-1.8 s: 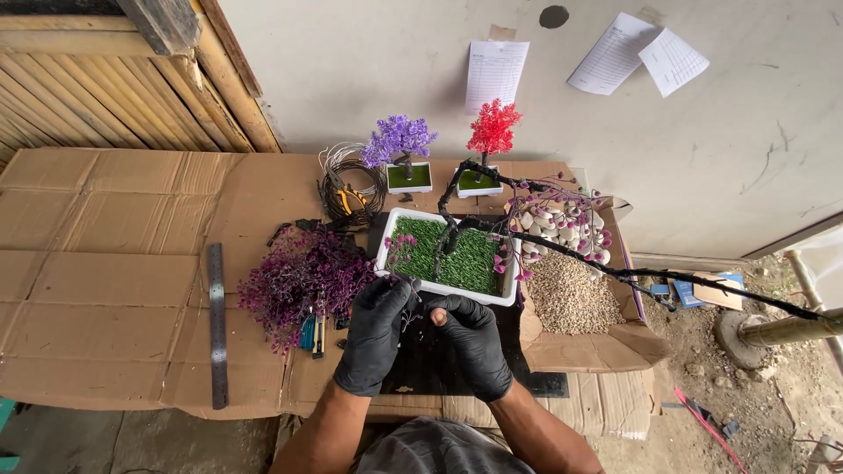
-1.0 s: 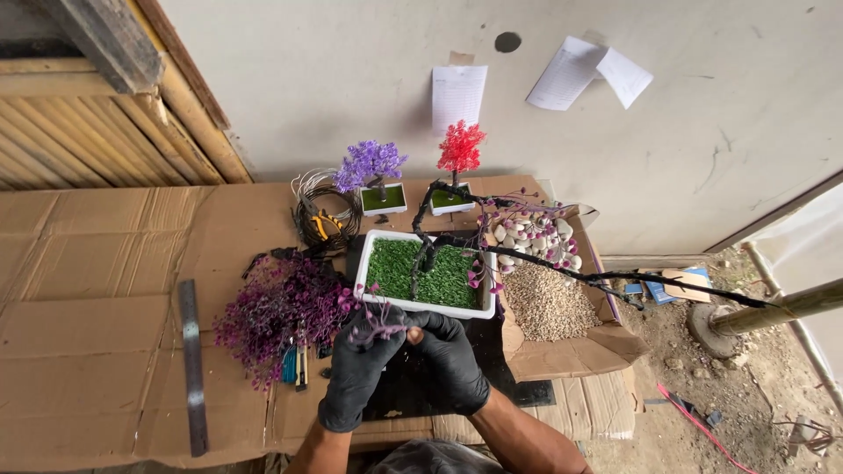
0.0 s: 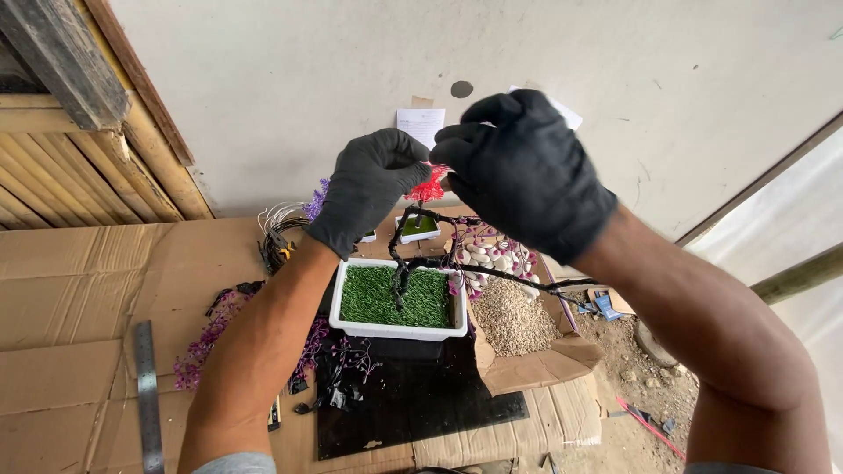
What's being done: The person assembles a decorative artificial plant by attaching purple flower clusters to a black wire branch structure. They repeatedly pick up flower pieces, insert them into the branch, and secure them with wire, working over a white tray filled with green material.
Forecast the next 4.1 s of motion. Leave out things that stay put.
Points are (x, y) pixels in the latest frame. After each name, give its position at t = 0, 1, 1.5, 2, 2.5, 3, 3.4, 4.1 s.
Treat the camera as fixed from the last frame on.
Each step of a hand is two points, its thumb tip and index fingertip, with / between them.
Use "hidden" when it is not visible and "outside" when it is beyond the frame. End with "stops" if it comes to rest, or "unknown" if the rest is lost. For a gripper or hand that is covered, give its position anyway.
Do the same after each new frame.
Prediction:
left hand: (430, 168)/(428, 159) (427, 209)/(432, 201) (429, 210)/(435, 198) (432, 211)/(437, 195) stops
right hand: (451, 174)/(434, 157) (445, 198)/(446, 191) (438, 209)/(439, 198) (438, 206)/(441, 191) (439, 205)/(439, 191) (436, 205)/(445, 195) (434, 210)/(441, 202) (432, 208)/(440, 204)

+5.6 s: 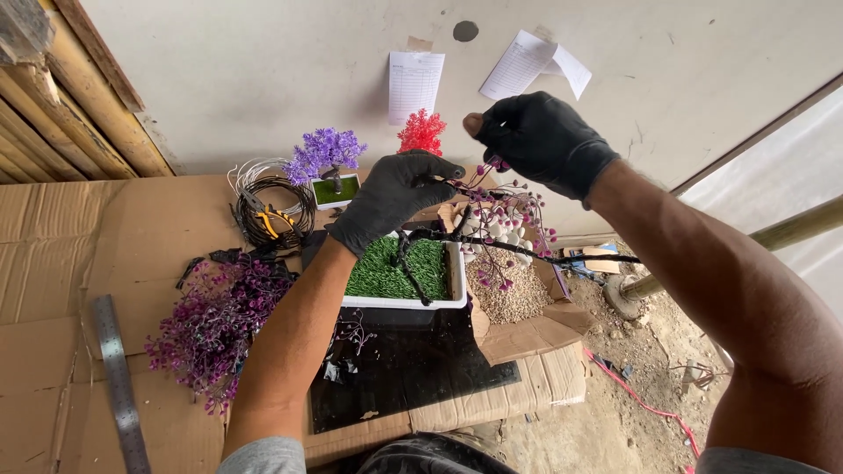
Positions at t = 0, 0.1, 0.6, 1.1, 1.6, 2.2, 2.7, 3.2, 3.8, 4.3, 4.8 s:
purple flower sprig: (485, 169) (489, 164) (453, 169) (441, 168) (420, 181) (428, 177) stops
bushy purple flower cluster: hidden hidden hidden hidden hidden hidden hidden (259, 318) (270, 312) (256, 345) (319, 343)
left hand: (458, 191)/(460, 169) (457, 193)/(460, 177) (450, 187)/(455, 171) (452, 188)/(454, 171) (434, 185)/(438, 171) (433, 176)/(438, 157) (228, 336)/(205, 316) (292, 336)/(272, 327) (269, 323)/(265, 320) (248, 347)/(267, 337) (292, 360)/(286, 354)
right hand: (475, 124)/(479, 139) (486, 119)/(495, 135) (620, 193)/(629, 155) (678, 281)/(678, 249) (752, 347)/(742, 309) outside (431, 416)/(418, 367) (418, 368)/(389, 388) (435, 368)/(413, 365) (352, 360)/(346, 343) (347, 367)/(352, 363)

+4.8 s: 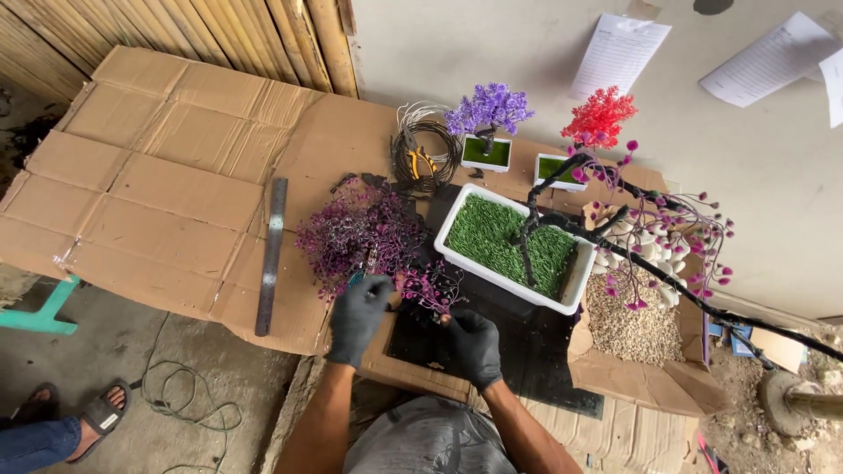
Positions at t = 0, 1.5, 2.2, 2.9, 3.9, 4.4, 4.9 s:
purple flower sprig: hidden hidden hidden (427, 284) (517, 331) (518, 335) (400, 174)
bushy purple flower cluster: (421, 286) (406, 265) (433, 293) (455, 293) (443, 287) stops
left hand: (395, 289)/(393, 282) (391, 288)/(392, 279) (411, 276)/(413, 260) (435, 298)/(444, 290) (468, 347)/(475, 329) (472, 351)/(478, 337) (381, 226)/(391, 229)
right hand: (437, 318)/(443, 317) (399, 277)/(401, 268) (425, 319)/(426, 331) (471, 313)/(471, 332) (487, 347)/(491, 343) (489, 348)/(488, 351) (530, 459)/(525, 420)

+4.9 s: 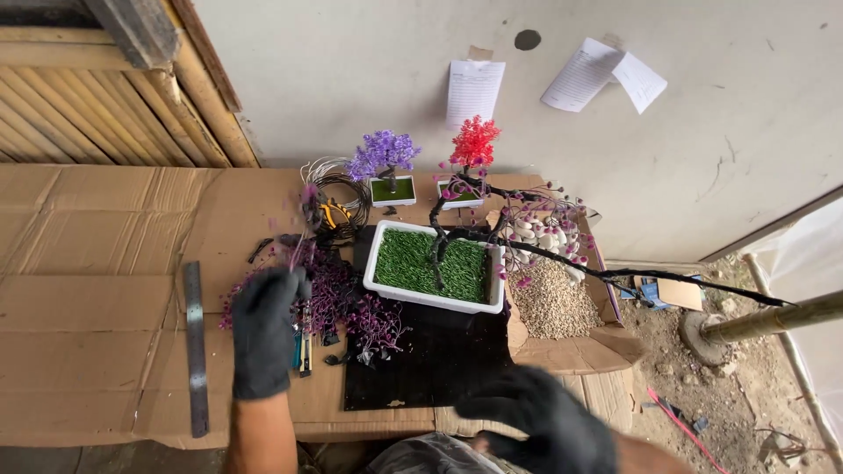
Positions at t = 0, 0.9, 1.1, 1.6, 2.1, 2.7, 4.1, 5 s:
purple flower sprig: (300, 226) (492, 107) (501, 108) hidden hidden hidden hidden hidden
left hand: (293, 278)/(304, 278) (466, 123)/(468, 121) (461, 133)/(469, 129) (454, 174)/(458, 166) (456, 172)/(461, 171) (460, 183)/(465, 168) stops
right hand: (473, 444)/(461, 411) (469, 106)/(463, 108) (484, 125)/(484, 116) (481, 157)/(476, 146) (478, 173)/(478, 159) (471, 175)/(474, 160) (466, 179)/(471, 165) (464, 173)/(472, 158)

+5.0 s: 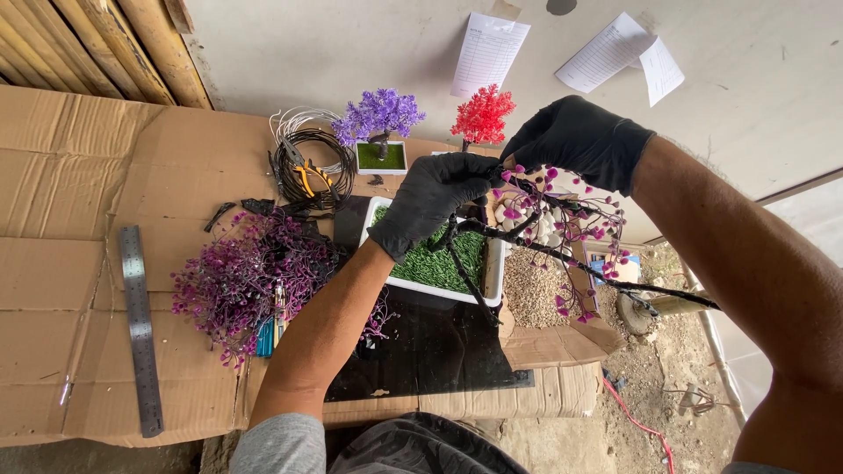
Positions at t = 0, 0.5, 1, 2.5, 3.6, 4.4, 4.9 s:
purple flower sprig: hidden (562, 167) (565, 154) (567, 145) stops
right hand: (502, 166)/(510, 146) (500, 171)/(504, 152) (520, 133)/(520, 120) (565, 199)/(561, 211) (538, 183)/(528, 190) (562, 207)/(563, 190) (564, 201)/(559, 201)

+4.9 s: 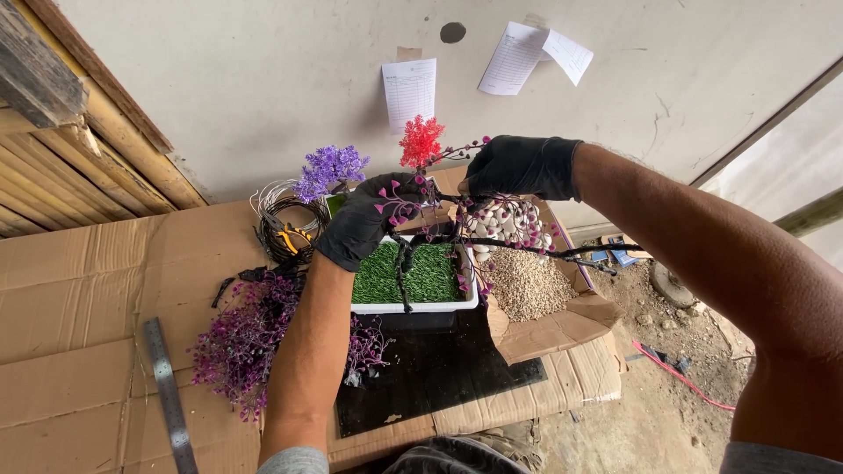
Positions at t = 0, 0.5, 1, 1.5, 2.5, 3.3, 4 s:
left hand: (411, 198)/(413, 173) (410, 199)/(411, 173) (415, 197)/(416, 179) (401, 181)/(410, 176) (330, 243)/(324, 222) (309, 383)/(301, 377) (290, 361)/(278, 362)
right hand: (464, 192)/(463, 194) (461, 192)/(450, 182) (454, 187)/(428, 177) (449, 182)/(426, 175) unknown

